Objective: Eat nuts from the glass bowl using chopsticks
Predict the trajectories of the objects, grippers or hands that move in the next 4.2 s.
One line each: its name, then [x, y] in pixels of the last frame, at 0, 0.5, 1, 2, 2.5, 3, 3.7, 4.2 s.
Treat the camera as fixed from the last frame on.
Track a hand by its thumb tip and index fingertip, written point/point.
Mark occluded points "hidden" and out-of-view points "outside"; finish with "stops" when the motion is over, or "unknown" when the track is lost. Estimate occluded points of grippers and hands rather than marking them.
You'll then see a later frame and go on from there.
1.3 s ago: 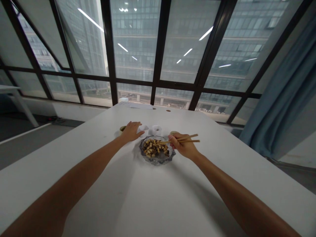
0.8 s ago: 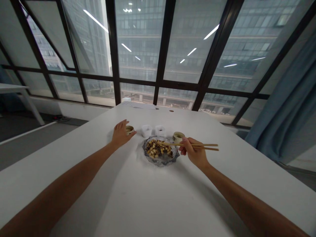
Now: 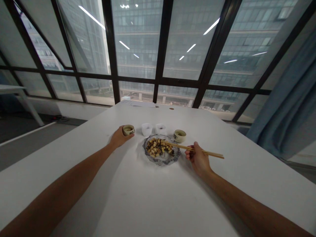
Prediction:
pair of wooden chopsticks: [194, 149] [194, 156] [196, 146] [206, 133] [209, 133] [222, 138] [213, 137] [187, 141]
left hand: [133, 134]/[127, 127] [133, 135]/[127, 127] [133, 138]/[130, 126] [161, 132]/[163, 120] [163, 130]/[160, 119] [179, 142]/[182, 129] [174, 133]/[174, 124] [139, 126]/[139, 122]
right hand: [194, 140]/[189, 148] [190, 146]/[184, 152] [196, 136]/[188, 144] [206, 123]/[198, 132] [211, 123]/[202, 131] [220, 129]/[211, 136] [204, 126]/[198, 138] [174, 138]/[182, 148]

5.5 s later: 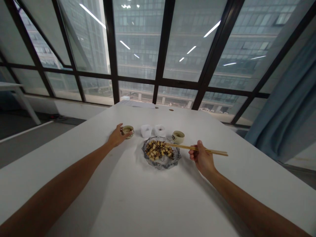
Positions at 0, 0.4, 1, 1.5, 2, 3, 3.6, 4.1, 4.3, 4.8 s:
pair of wooden chopsticks: [196, 149] [198, 152] [197, 157] [197, 153] [198, 151] [201, 132] [191, 129] [182, 138] [180, 136] [180, 145]
left hand: [131, 132]/[123, 125] [132, 135]/[126, 128] [132, 138]/[127, 127] [135, 131]/[128, 121] [146, 135]/[148, 123] [162, 134]/[163, 122] [161, 134]/[162, 124] [148, 129]/[149, 126] [140, 130]/[141, 128] [136, 132]/[135, 126]
right hand: [200, 138]/[193, 146] [201, 142]/[193, 149] [196, 146]/[188, 153] [201, 143]/[192, 150] [201, 141]/[192, 148] [201, 122]/[193, 130] [189, 120]/[184, 130] [170, 135]/[180, 146] [170, 130]/[175, 141] [168, 138]/[172, 150]

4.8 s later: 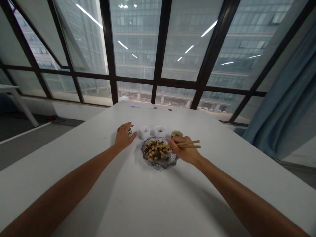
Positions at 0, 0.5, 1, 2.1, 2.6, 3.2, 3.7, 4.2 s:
pair of wooden chopsticks: [178, 145] [181, 141] [166, 143] [186, 140] [189, 138] [190, 141] [174, 134] [188, 143]
left hand: [135, 132]/[133, 126] [136, 133]/[134, 127] [136, 133]/[134, 127] [134, 133]/[128, 124] [133, 135]/[130, 123] [162, 134]/[162, 122] [160, 135]/[163, 122] [161, 131]/[159, 124]
right hand: [166, 138]/[171, 150] [167, 135]/[173, 147] [155, 145]/[165, 149] [178, 134]/[177, 141] [188, 129]/[184, 136] [183, 135]/[181, 141] [174, 132]/[173, 137] [177, 137]/[181, 149]

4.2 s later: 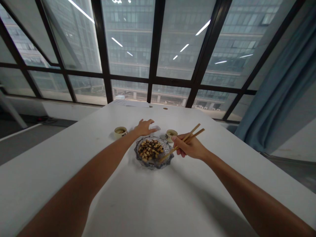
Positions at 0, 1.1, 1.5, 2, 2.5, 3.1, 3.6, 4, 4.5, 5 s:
pair of wooden chopsticks: [182, 142] [176, 140] [183, 147] [186, 149] [186, 153] [180, 146] [156, 127] [173, 144] [166, 139] [178, 136]
left hand: [156, 130]/[154, 123] [127, 132]/[125, 127] [128, 133]/[120, 124] [128, 134]/[119, 127] [129, 137]/[122, 127] [130, 139]/[126, 127] stops
right hand: [170, 136]/[175, 148] [166, 133]/[166, 143] [184, 138]/[179, 145] [187, 140]/[182, 146] [185, 143]/[178, 149] [177, 137]/[170, 142] [150, 121]/[148, 130] [158, 140]/[163, 149] [157, 131]/[157, 142] [176, 125]/[173, 135]

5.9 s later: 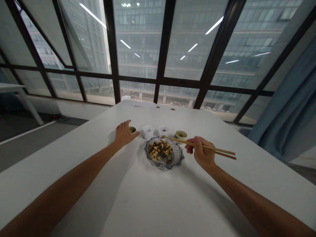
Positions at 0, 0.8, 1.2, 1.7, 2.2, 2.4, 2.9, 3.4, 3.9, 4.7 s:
pair of wooden chopsticks: [198, 145] [205, 135] [202, 134] [195, 131] [188, 139] [193, 138] [192, 146] [191, 140] [197, 148] [198, 137]
left hand: [139, 132]/[133, 122] [155, 132]/[153, 121] [165, 135]/[168, 122] [164, 134]/[164, 123] [155, 129]/[153, 125] [145, 128]/[144, 126] [136, 129]/[134, 124] [136, 132]/[130, 124] [138, 138]/[134, 125] [157, 130]/[153, 119]
right hand: [195, 135]/[187, 142] [207, 124]/[196, 132] [200, 125]/[192, 131] [192, 123]/[186, 132] [177, 135]/[181, 145] [182, 131]/[182, 142] [178, 142]/[184, 153] [193, 130]/[185, 139] [194, 138]/[186, 145] [198, 128]/[189, 134]

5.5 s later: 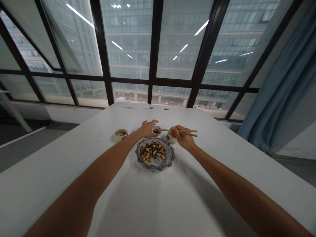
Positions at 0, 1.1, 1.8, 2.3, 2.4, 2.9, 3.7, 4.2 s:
pair of wooden chopsticks: [178, 132] [181, 146] [181, 148] [183, 152] [182, 152] [183, 147] [184, 156] [184, 151]
left hand: [157, 136]/[158, 123] [130, 136]/[129, 131] [129, 135]/[128, 131] [129, 135]/[128, 131] [129, 135]/[128, 132] [129, 136]/[123, 128] [129, 139]/[125, 127] [126, 135]/[118, 126]
right hand: [172, 126]/[171, 132] [169, 142]/[172, 153] [169, 146]/[172, 154] [166, 149]/[170, 156] [166, 149]/[171, 157] [184, 136]/[178, 144] [179, 147]/[173, 154] [184, 142]/[175, 149]

